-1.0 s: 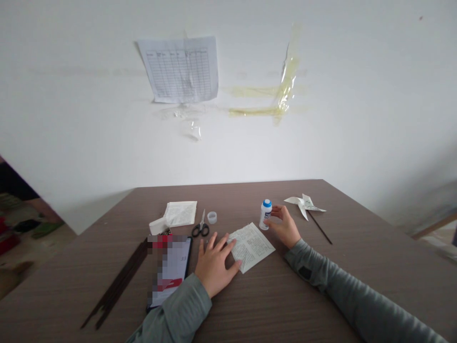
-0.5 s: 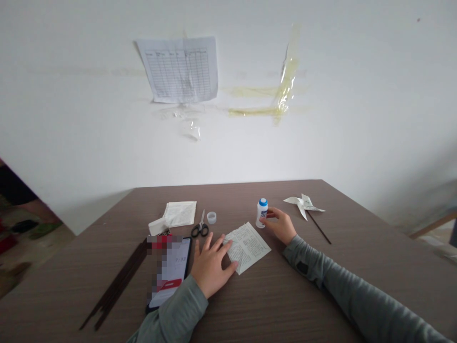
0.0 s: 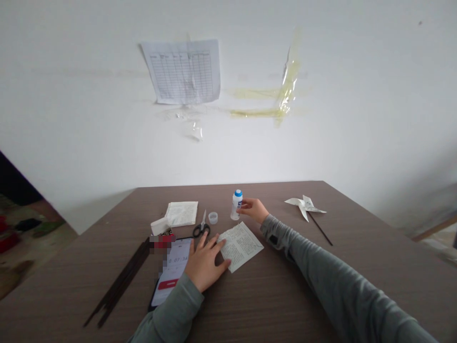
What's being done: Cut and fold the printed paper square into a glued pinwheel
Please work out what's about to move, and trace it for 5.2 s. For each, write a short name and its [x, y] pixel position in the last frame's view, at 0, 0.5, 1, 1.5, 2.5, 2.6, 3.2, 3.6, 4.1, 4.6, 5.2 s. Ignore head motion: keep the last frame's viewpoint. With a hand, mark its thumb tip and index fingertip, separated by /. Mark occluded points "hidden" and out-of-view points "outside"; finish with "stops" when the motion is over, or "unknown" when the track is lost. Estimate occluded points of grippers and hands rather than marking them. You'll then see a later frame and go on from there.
white glue bottle with blue top: [236, 205] [224, 208] stops
printed paper square: [240, 245] [239, 246] [239, 245] [242, 240] [246, 237] stops
left hand: [225, 261]/[225, 241] [223, 261]/[225, 241] [224, 260]/[226, 241] [236, 254]/[235, 240] [238, 244]/[240, 235] [237, 244]/[240, 235] [236, 245]/[240, 235] [237, 246]/[240, 234] [236, 246]/[240, 235] [237, 249]/[241, 238] [238, 249]/[245, 237]
right hand: [230, 212]/[234, 206] [217, 214]/[221, 208] [230, 216]/[229, 207] [249, 243]/[249, 240] [251, 253]/[249, 249] [251, 252]/[248, 247] [252, 247]/[248, 245] [251, 249]/[248, 244] [256, 243]/[250, 246] [254, 240]/[249, 239] [254, 240]/[251, 245]

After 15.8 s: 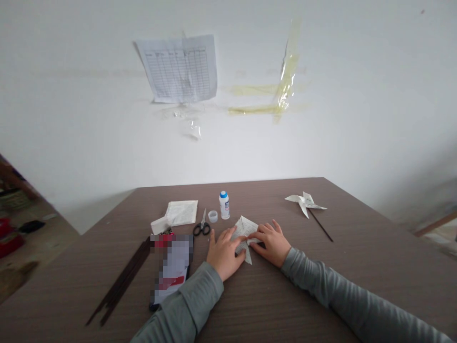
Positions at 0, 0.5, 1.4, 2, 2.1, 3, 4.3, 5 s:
left hand: [239, 251]/[247, 239] [239, 251]/[246, 239] [239, 251]/[246, 237] [240, 251]/[245, 236] [239, 250]/[244, 232] [229, 240]/[237, 231] [238, 251]/[244, 239] [238, 251]/[244, 238]

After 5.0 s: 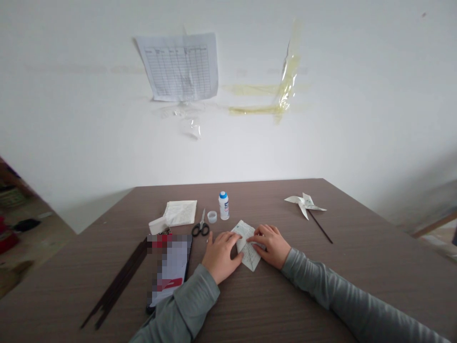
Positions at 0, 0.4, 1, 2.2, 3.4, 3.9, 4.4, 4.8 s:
white glue bottle with blue top: [224, 206] [224, 206] [224, 206] [242, 200] [260, 213] [252, 215] [247, 221] [246, 223]
printed paper square: [246, 244] [246, 244] [241, 241] [238, 238] [242, 240] stops
left hand: [238, 254]/[244, 241] [236, 253]/[241, 239] [227, 247]/[228, 235] [222, 248]/[221, 237] [226, 251]/[232, 236] [232, 254]/[238, 240] stops
right hand: [254, 245]/[243, 243] [254, 238]/[245, 240] [244, 220]/[233, 214] [244, 206]/[233, 201] [263, 213]/[253, 203] [242, 222]/[252, 224] [238, 230]/[248, 231] [238, 231]/[248, 233]

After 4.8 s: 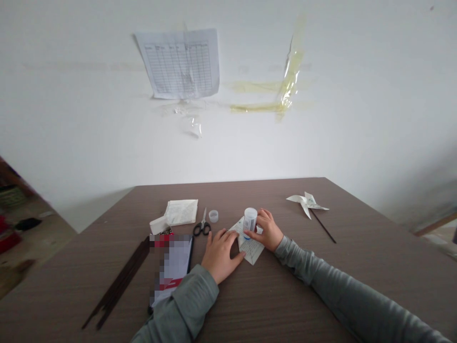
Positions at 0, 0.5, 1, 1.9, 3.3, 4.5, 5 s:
white glue bottle with blue top: [250, 223] [250, 222] [261, 216] [260, 209] [249, 206] [224, 206] [223, 206]
printed paper square: [249, 241] [249, 242] [250, 240] [251, 239] [242, 240] [236, 240] [242, 239]
left hand: [239, 253]/[242, 238] [239, 254]/[241, 238] [240, 255]/[242, 238] [239, 254]/[242, 237] [228, 252]/[233, 237] [223, 253]/[229, 238] [229, 251]/[233, 238]
right hand: [242, 231]/[252, 232] [242, 231]/[253, 233] [248, 221]/[250, 212] [260, 214]/[251, 207] [243, 213]/[247, 207] [219, 216]/[222, 206] [242, 228]/[242, 223]

